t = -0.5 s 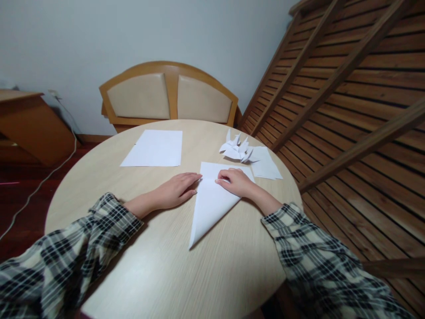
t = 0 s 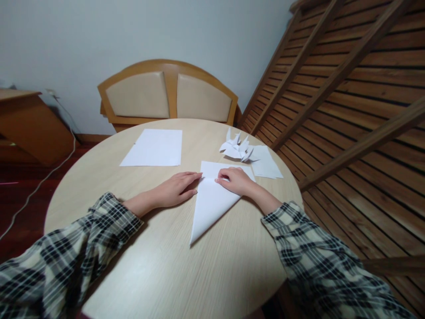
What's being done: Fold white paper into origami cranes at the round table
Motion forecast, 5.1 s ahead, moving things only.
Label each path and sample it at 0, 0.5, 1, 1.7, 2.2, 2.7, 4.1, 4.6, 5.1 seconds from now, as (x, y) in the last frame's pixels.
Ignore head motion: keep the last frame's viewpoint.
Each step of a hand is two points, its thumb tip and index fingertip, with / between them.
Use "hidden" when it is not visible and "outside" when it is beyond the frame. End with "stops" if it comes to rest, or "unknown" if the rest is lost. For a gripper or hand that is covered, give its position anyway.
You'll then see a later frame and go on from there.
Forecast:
folded white paper sheet: (214, 193) (214, 193) (210, 176) (189, 173) (194, 174) (188, 172) stops
left hand: (197, 191)/(203, 177) (196, 193)/(205, 186) (199, 199)/(198, 186) (198, 197)/(189, 200) (194, 189)/(193, 187) (191, 189)/(200, 183) (190, 190)/(203, 187) (190, 192)/(202, 189) (190, 195)/(203, 188)
right hand: (216, 180)/(218, 181) (216, 179)/(218, 179) (231, 160)/(227, 162) (223, 178)/(220, 167) (221, 180)/(216, 170) stops

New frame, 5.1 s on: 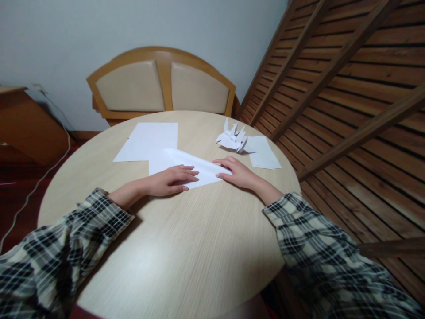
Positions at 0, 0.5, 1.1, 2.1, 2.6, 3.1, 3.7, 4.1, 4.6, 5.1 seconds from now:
folded white paper sheet: (183, 164) (184, 164) (185, 164) (178, 188) (180, 227) (169, 255) stops
left hand: (187, 189)/(200, 181) (187, 189)/(200, 182) (188, 188)/(200, 180) (188, 172)/(186, 173) (188, 199)/(195, 186) (206, 192)/(200, 200) (206, 192)/(198, 197) (207, 195)/(197, 201) stops
right hand: (218, 174)/(212, 164) (222, 171)/(218, 162) (227, 164)/(231, 172) (223, 168)/(223, 169) (222, 168)/(220, 167) (199, 182)/(195, 172) (205, 169)/(204, 172) stops

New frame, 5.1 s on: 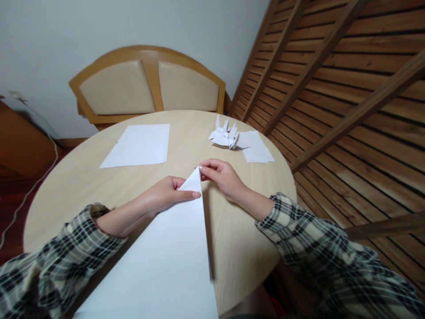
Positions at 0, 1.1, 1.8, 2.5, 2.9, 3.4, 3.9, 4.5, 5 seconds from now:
folded white paper sheet: (169, 260) (169, 260) (173, 260) (172, 264) (172, 261) (176, 262) (178, 263) stops
left hand: (204, 195)/(194, 200) (202, 198)/(194, 201) (200, 193)/(195, 195) (193, 181)/(190, 183) (193, 172)/(186, 179) (192, 170)/(186, 178) (192, 170)/(186, 179) (191, 171)/(187, 177) (192, 175)/(189, 177)
right hand: (198, 169)/(197, 170) (198, 168)/(196, 171) (188, 185)/(195, 193) (185, 193)/(201, 198) (184, 190)/(201, 197) (185, 189)/(197, 196) (186, 193)/(195, 199) (186, 194)/(196, 199) (186, 188)/(200, 196)

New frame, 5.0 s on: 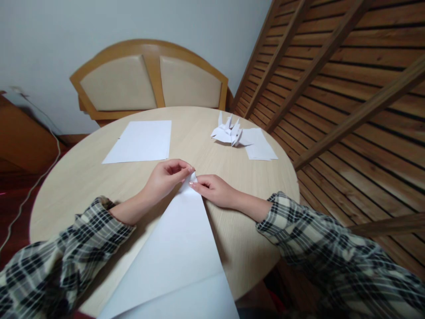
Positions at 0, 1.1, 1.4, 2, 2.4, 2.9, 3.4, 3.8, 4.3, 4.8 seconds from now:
folded white paper sheet: (179, 260) (179, 260) (179, 259) (179, 256) (182, 241) (182, 240) (182, 238) (182, 238) (183, 237) (187, 224)
left hand: (195, 171)/(192, 173) (185, 157)/(183, 166) (190, 164)/(186, 176) (191, 165)/(187, 174) (183, 154)/(177, 165) (188, 163)/(180, 175) (188, 162)/(181, 174) (189, 161)/(180, 174) (189, 161)/(182, 173) (196, 174)/(195, 177)
right hand: (189, 184)/(203, 193) (187, 188)/(202, 195) (188, 188)/(201, 195) (188, 188)/(199, 196) (188, 188)/(206, 195) (190, 185)/(205, 194) (189, 186)/(204, 195) (191, 184)/(204, 194) (191, 183)/(206, 192) (197, 171)/(208, 183)

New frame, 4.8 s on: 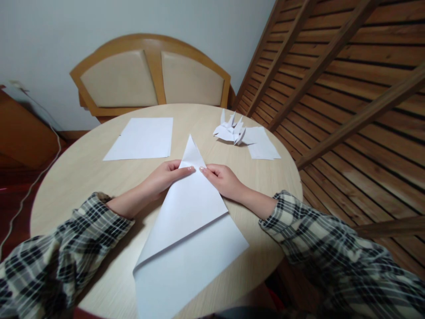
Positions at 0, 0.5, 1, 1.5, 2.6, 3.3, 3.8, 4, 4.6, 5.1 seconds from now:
folded white paper sheet: (189, 222) (191, 212) (190, 211) (186, 199) (180, 185) (181, 183) (184, 185) (187, 199) (196, 200) (199, 192)
left hand: (198, 172)/(197, 175) (198, 175)/(197, 176) (195, 182)/(196, 182) (189, 174)/(191, 173) (180, 162)/(182, 161) (181, 162)/(183, 161) (183, 163)/(184, 166) (189, 173)/(192, 172) (195, 174)/(194, 181) (192, 168)/(189, 178)
right hand: (199, 169)/(209, 181) (204, 162)/(210, 175) (205, 161)/(213, 173) (200, 167)/(208, 179) (198, 174)/(209, 178) (201, 168)/(212, 177) (201, 169)/(204, 174) (199, 170)/(200, 172) (205, 160)/(207, 167) (210, 153)/(211, 161)

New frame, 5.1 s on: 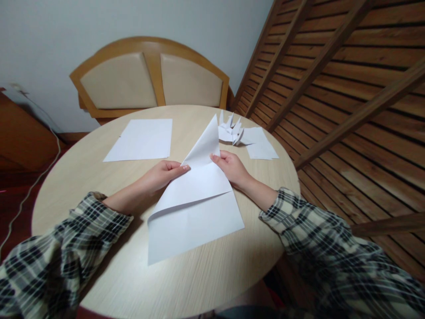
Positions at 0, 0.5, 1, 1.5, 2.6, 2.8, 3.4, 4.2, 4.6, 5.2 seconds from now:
folded white paper sheet: (199, 192) (203, 182) (207, 176) (209, 173) (209, 169) (211, 168) (208, 166) (197, 190) (193, 196) (191, 228)
left hand: (191, 169)/(188, 179) (188, 169)/(183, 178) (185, 173)/(179, 179) (181, 171)/(176, 177) (180, 169)/(174, 173) (179, 166)/(171, 174) (176, 165)/(165, 174) (186, 163)/(179, 173) (186, 162)/(178, 174) (192, 175)/(187, 180)
right hand: (209, 154)/(210, 162) (217, 147)/(219, 156) (222, 144)/(224, 152) (224, 143)/(227, 151) (230, 140)/(230, 150) (232, 139)/(230, 148) (230, 140)/(228, 148) (210, 154)/(210, 162) (207, 157)/(209, 166) (195, 181)/(200, 186)

